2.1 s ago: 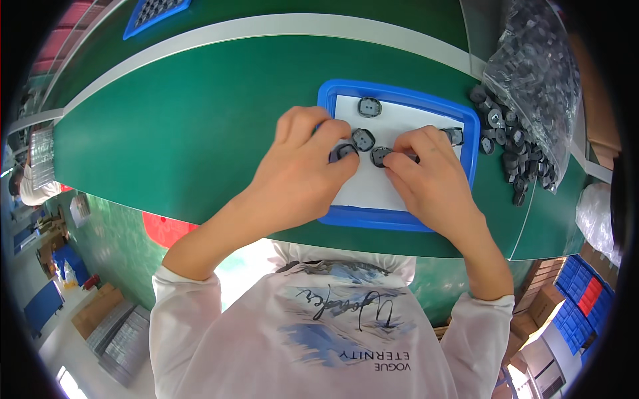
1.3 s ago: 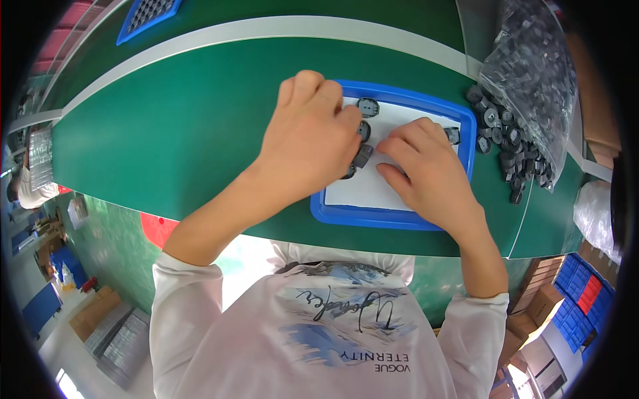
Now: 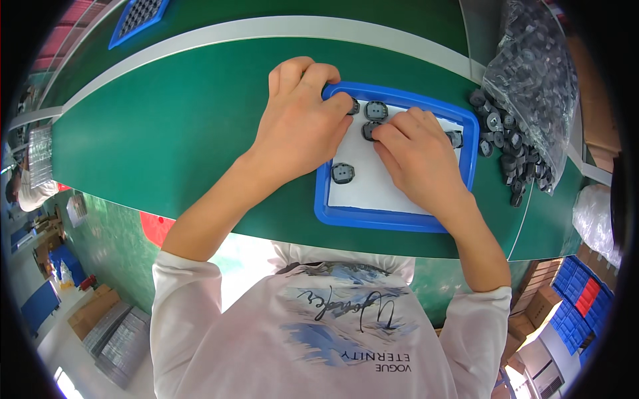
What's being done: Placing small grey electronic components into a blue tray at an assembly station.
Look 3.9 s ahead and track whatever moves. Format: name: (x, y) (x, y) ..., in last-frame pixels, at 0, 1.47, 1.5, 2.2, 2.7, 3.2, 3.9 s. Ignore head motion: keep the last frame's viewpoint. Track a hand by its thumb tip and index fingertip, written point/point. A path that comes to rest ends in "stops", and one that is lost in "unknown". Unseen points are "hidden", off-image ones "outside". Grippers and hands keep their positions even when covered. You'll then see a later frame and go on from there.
grey plastic component: (342, 174) (350, 145) (351, 142) (349, 126) hidden hidden (349, 126)
grey plastic component: hidden (413, 186) (413, 186) (413, 186) (413, 186) (413, 186) (346, 162)
grey plastic component: hidden hidden hidden hidden hidden (427, 155) (409, 158)
left hand: (342, 120)/(339, 110) (336, 159)/(345, 146) (335, 155)/(344, 143) (340, 140)/(342, 132) (353, 145)/(353, 130) (359, 141)/(364, 119) (338, 181)/(355, 164)
right hand: (381, 148)/(378, 139) (378, 118)/(386, 109) (379, 125)/(385, 116) (385, 149)/(388, 146) (390, 130)/(392, 120) (422, 119)/(421, 109) (409, 172)/(411, 162)

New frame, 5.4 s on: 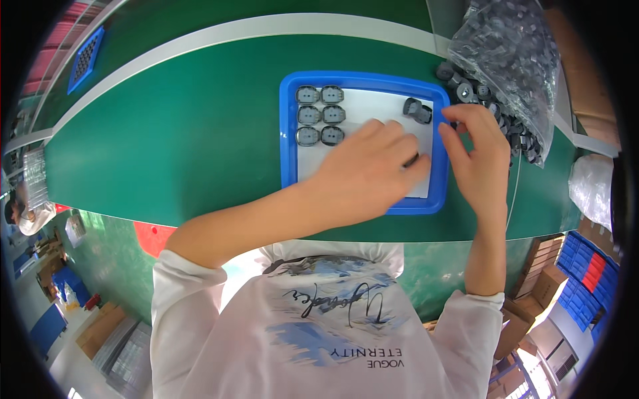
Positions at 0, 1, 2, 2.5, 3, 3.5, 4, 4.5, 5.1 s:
grey plastic component: (411, 160) (311, 164) (311, 157) stops
grey plastic component: (412, 108) hidden (334, 156) stops
grey plastic component: (423, 116) hidden hidden (374, 157) (349, 186) (313, 177) stops
grey plastic component: hidden hidden (462, 123) (462, 123) (459, 136) (459, 140) (333, 181) stops
left hand: (384, 181)/(409, 169) (309, 179)/(314, 168) (299, 173)/(307, 168) (349, 175)/(362, 166) (331, 204)/(338, 199) (300, 192)/(304, 186) (310, 193)/(307, 188) (326, 193)/(331, 178) (323, 190)/(338, 174)
right hand: (440, 132)/(444, 115) (350, 184)/(344, 174) (357, 175)/(347, 167) (385, 177)/(381, 163) (459, 147)/(462, 141) (461, 159)/(462, 151) (353, 192)/(350, 185) (355, 166)/(359, 157) (461, 115)/(461, 102)

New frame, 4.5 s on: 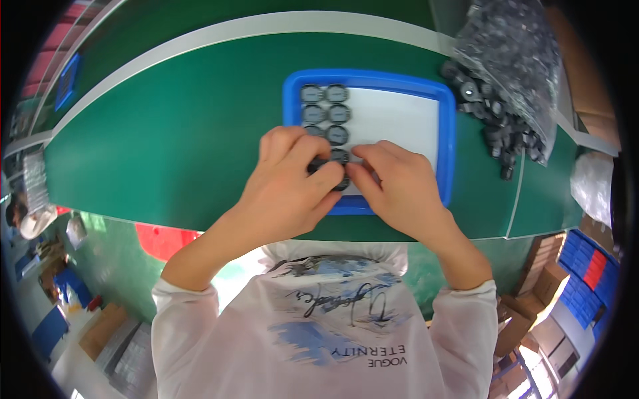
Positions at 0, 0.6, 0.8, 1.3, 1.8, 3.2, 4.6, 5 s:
grey plastic component: hidden (461, 103) (463, 113) (368, 108) (364, 96) hidden hidden hidden
left hand: (327, 194)/(333, 179) (324, 191)/(339, 175) (296, 151)/(303, 127) (343, 155)/(354, 133) (342, 149)/(351, 123) (356, 109)/(363, 93) (397, 100)/(402, 90) (435, 70)/(434, 59)
right hand: (356, 166)/(360, 156) (462, 111)/(462, 98) (467, 116)/(465, 104) (386, 122)/(384, 101) (364, 115)/(362, 99) (408, 121)/(406, 106) (458, 106)/(469, 90) (481, 142)/(481, 125)

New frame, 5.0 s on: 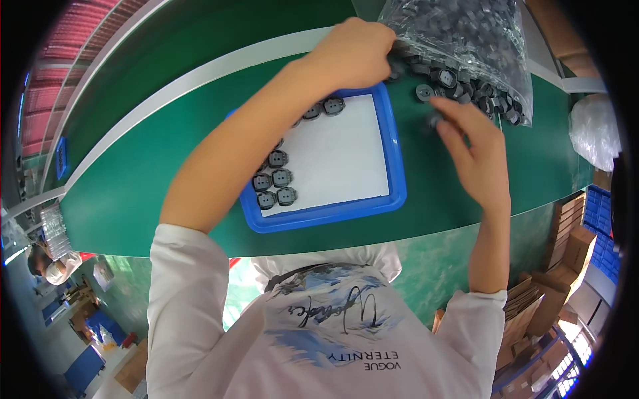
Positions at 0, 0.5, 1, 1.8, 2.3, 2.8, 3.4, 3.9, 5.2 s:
grey plastic component: (434, 122) (447, 137) (361, 109) (350, 106) (342, 104) stops
grey plastic component: hidden (277, 56) (250, 77) (271, 113) (309, 139) (297, 129) hidden hidden hidden
grey plastic component: hidden (290, 52) (265, 72) (284, 93) (341, 141) (323, 125) hidden hidden hidden
grey plastic component: hidden hidden hidden hidden (424, 91) (424, 91) (433, 159) (425, 159) (407, 150)
left hand: (379, 63)/(377, 51) (269, 59)/(280, 48) (251, 86)/(257, 69) (275, 129)/(266, 99) (307, 157)/(308, 146) (299, 147)/(298, 139) (423, 103)/(430, 91) (416, 100)/(420, 85) (198, 119)/(197, 117)
right hand: (442, 125)/(439, 106) (455, 138)/(452, 123) (377, 117)/(371, 104) (296, 113)/(290, 92) (357, 153)/(353, 146) (344, 135)/(335, 128) (429, 173)/(429, 154) (418, 174)/(429, 168) (406, 165)/(407, 155)

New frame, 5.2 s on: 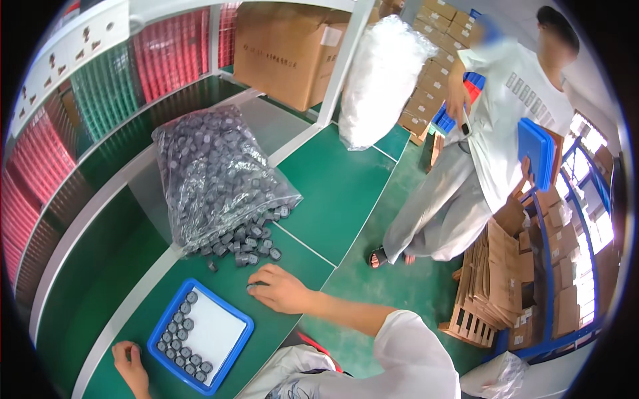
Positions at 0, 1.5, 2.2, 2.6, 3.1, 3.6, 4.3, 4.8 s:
grey plastic component: (252, 289) (203, 307) hidden hidden hidden (204, 303) stops
grey plastic component: (129, 352) (199, 316) hidden hidden hidden (197, 314) stops
grey plastic component: hidden hidden hidden hidden (202, 306) (158, 373) hidden hidden
grey plastic component: hidden hidden (275, 256) (274, 269) (266, 280) (264, 293) (274, 289) (267, 296)
left hand: (134, 348)/(132, 347) (213, 329)/(211, 327) (231, 288)/(229, 279) (240, 269)/(242, 255) (211, 321)/(207, 313) (158, 375)/(154, 371) (154, 375)/(148, 374) (158, 378)/(150, 379)
right hand: (258, 298)/(252, 293) (221, 308)/(215, 307) (268, 270)/(262, 249) (276, 278)/(279, 270) (260, 285)/(262, 274) (262, 301)/(259, 283) (268, 304)/(267, 295) (266, 307)/(263, 301)

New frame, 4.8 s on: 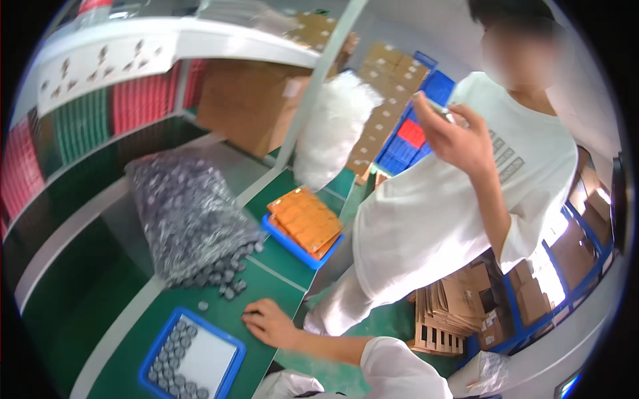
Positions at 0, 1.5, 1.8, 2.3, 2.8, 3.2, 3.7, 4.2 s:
grey plastic component: (250, 315) (201, 348) hidden hidden hidden hidden hidden hidden
grey plastic component: (203, 305) (203, 305) (203, 305) (202, 326) (203, 344) (202, 344) (204, 347) (207, 351)
grey plastic component: hidden hidden hidden (250, 281) (251, 282) (257, 267) (273, 257) (254, 276)
left hand: outside (201, 367)/(197, 358) (198, 345)/(194, 337) (216, 304)/(215, 294) (217, 356)/(209, 344) (217, 355)/(209, 343) (220, 355)/(215, 343) (206, 364)/(201, 350)
right hand: (250, 326)/(247, 320) (218, 349)/(210, 349) (236, 307)/(229, 298) (253, 287)/(251, 280) (253, 278)/(247, 271) (259, 263)/(258, 257) (269, 266)/(267, 256) (253, 284)/(252, 266)

